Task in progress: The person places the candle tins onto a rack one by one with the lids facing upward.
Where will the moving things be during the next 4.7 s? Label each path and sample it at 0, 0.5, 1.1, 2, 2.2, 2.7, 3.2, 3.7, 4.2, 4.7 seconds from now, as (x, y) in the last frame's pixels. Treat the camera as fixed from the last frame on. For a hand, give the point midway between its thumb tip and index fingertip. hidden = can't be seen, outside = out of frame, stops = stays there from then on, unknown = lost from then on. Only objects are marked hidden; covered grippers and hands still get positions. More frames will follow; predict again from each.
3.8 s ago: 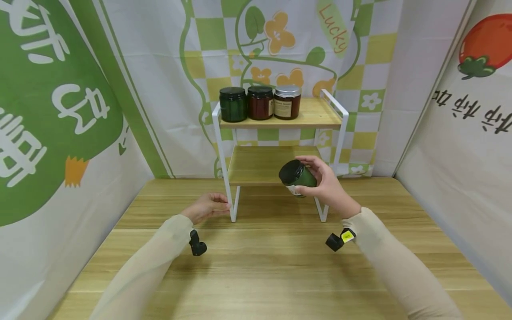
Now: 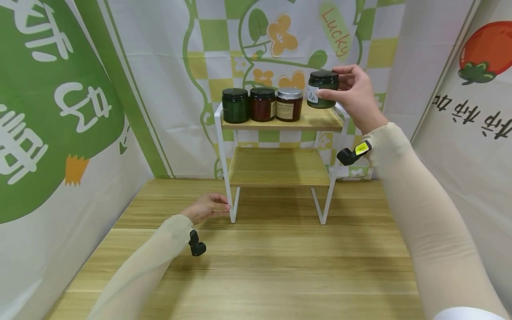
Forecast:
green candle jar with black lid and white label: (322, 90) (322, 92) (320, 98) (317, 103) stops
right hand: (316, 84) (316, 87) (313, 93) (309, 97) (308, 98) (308, 99) (309, 99) (308, 99) (324, 85) (348, 109)

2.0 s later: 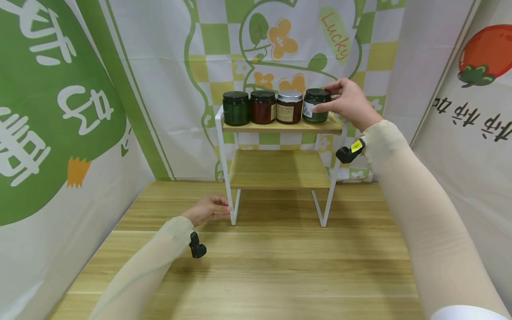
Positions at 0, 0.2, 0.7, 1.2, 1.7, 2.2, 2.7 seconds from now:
right hand: (309, 100) (309, 100) (308, 101) (309, 102) (308, 101) (324, 88) (348, 112)

